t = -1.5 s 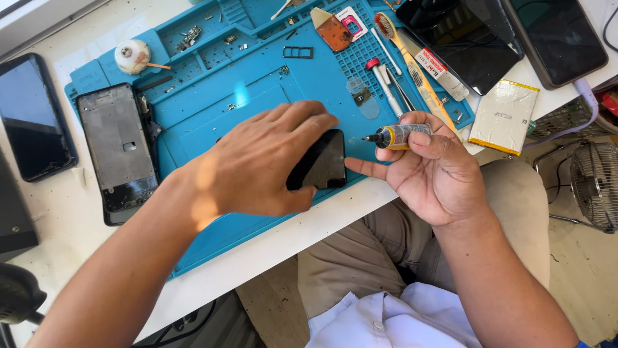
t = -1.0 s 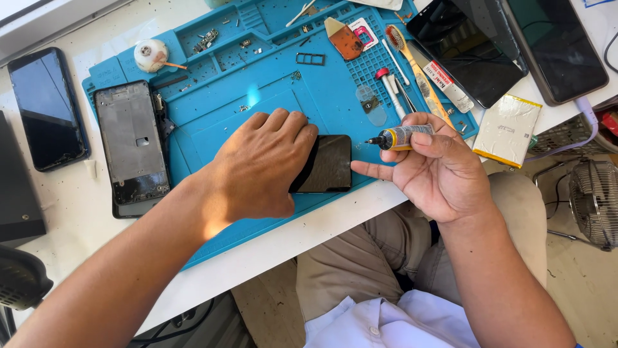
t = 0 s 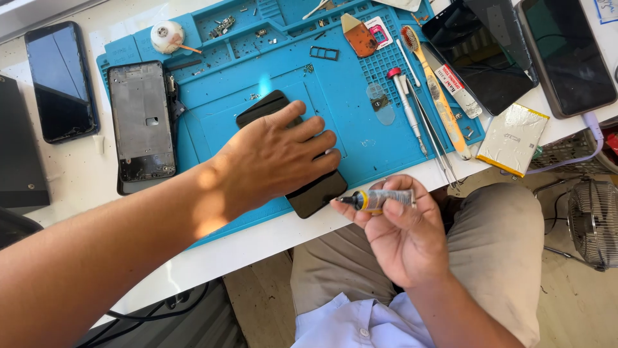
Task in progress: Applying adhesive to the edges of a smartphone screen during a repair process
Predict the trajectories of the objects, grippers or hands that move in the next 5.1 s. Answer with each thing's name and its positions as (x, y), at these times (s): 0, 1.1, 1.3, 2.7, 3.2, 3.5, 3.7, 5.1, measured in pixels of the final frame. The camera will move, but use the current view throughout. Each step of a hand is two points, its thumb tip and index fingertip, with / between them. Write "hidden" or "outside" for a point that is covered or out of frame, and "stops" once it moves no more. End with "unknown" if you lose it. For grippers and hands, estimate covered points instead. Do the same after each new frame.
black smartphone with glossy screen: (292, 155) (309, 149) stops
silver glue tube with yellow collar: (380, 200) (318, 256) (314, 258) (346, 243) (337, 240) (339, 241) (345, 242) (351, 239)
left hand: (308, 160)/(325, 157) (299, 157)/(330, 186) (237, 116)/(304, 98) (271, 194)/(263, 199) (276, 197)/(262, 197) stops
right hand: (388, 203)/(391, 194) (319, 262)/(327, 248) (316, 265)/(324, 250) (339, 243)/(352, 239) (330, 240)/(342, 234) (330, 240)/(343, 234) (335, 242)/(350, 236) (342, 238)/(356, 233)

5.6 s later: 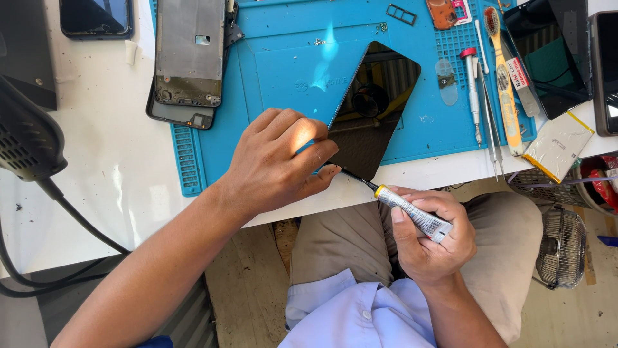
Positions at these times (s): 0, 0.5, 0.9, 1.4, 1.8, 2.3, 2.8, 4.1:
silver glue tube with yellow collar: (410, 212) (415, 213) (416, 212) (423, 208) (423, 206) (426, 201) (427, 198) (430, 189)
right hand: (399, 209)/(415, 205) (403, 209)/(421, 206) (406, 209)/(423, 206) (413, 202)/(430, 201) (412, 202)/(429, 199) (416, 197)/(432, 194) (417, 194)/(434, 191) (421, 183)/(439, 180)

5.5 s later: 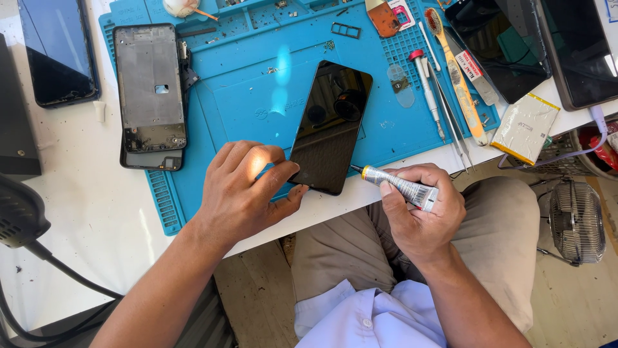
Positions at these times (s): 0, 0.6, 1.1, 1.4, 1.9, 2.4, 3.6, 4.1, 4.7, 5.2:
silver glue tube with yellow collar: (398, 187) (398, 184) (400, 180) (400, 176) (401, 173) (403, 167) (403, 157) (405, 153) (405, 150) (410, 140)
right hand: (388, 182)/(405, 176) (389, 178)/(404, 175) (390, 175)/(405, 171) (390, 171)/(405, 166) (390, 168)/(406, 165) (394, 161)/(407, 158) (396, 153)/(412, 149) (393, 148)/(408, 145) (393, 145)/(409, 141) (400, 135)/(417, 132)

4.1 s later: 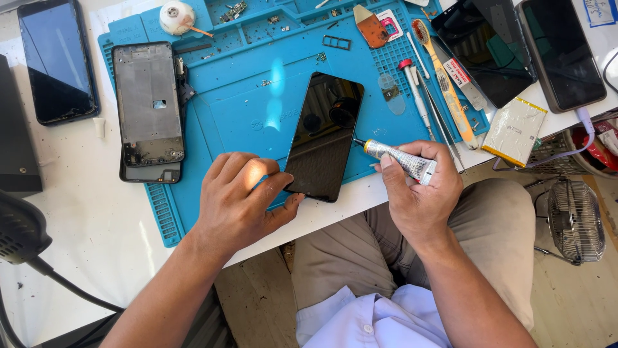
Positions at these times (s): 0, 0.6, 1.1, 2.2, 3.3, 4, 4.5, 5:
silver glue tube with yellow collar: (398, 159) (398, 156) (402, 147) (402, 139) (405, 131) (406, 128) (411, 115) (408, 115)
right hand: (385, 155)/(400, 152) (386, 152)/(402, 148) (392, 142)/(409, 139) (392, 136)/(407, 129) (395, 131)/(411, 123) (396, 128)/(413, 120) (401, 114)/(420, 104) (401, 115)/(419, 106)

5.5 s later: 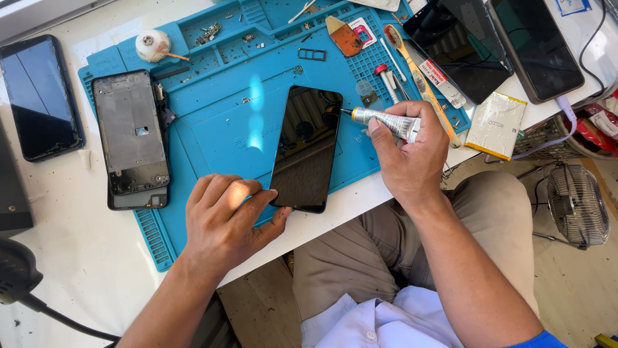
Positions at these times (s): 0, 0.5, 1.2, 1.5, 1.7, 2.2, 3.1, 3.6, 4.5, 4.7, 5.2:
silver glue tube with yellow collar: (384, 122) (384, 126) (383, 133) (386, 134) (384, 136) (387, 111) (398, 124) (375, 183) (365, 187) (367, 189) (368, 195)
left hand: (283, 200)/(273, 195) (281, 199)/(273, 195) (282, 198)/(273, 195) (283, 199)/(274, 195) (282, 199)/(275, 195) (283, 200)/(273, 195) (282, 198)/(271, 191) (288, 201)/(266, 185) (289, 203)/(269, 178) (302, 166)/(267, 124) (347, 156)/(285, 93)
right hand: (377, 122)/(394, 111) (375, 127)/(391, 117) (375, 131)/(391, 125) (376, 131)/(392, 126) (376, 134)/(390, 128) (380, 112)/(396, 101) (392, 124)/(409, 112) (382, 186)/(383, 174) (372, 190)/(374, 176) (374, 193)/(374, 179) (374, 197)/(374, 185)

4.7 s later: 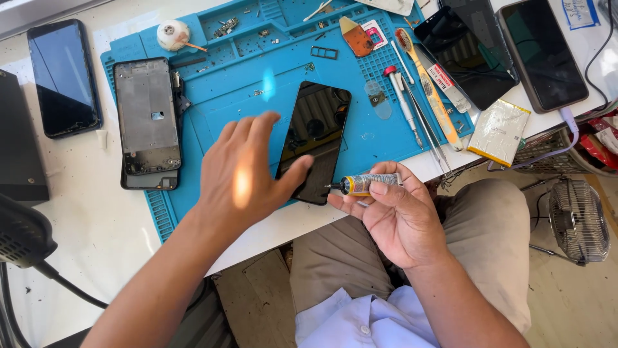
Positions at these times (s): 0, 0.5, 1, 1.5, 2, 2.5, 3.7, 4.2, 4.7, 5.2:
black smartphone with glossy screen: (313, 142) (312, 142) (310, 142) (306, 151) (296, 170) (294, 174) (300, 172) stops
silver glue tube with yellow collar: (368, 185) (368, 190) (364, 197) (339, 216) (396, 213) (399, 155) (392, 148) stops
left hand: (307, 159)/(277, 117) (351, 154)/(295, 88) (344, 154)/(300, 81) (330, 174)/(304, 92) (302, 207)/(304, 113) (291, 213)/(305, 133) stops
right hand: (374, 188)/(375, 176) (374, 193)/(375, 182) (371, 199)/(373, 187) (345, 221)/(346, 207) (397, 223)/(404, 206) (387, 155)/(402, 146) (382, 149)/(393, 139) (381, 152)/(390, 142) stops

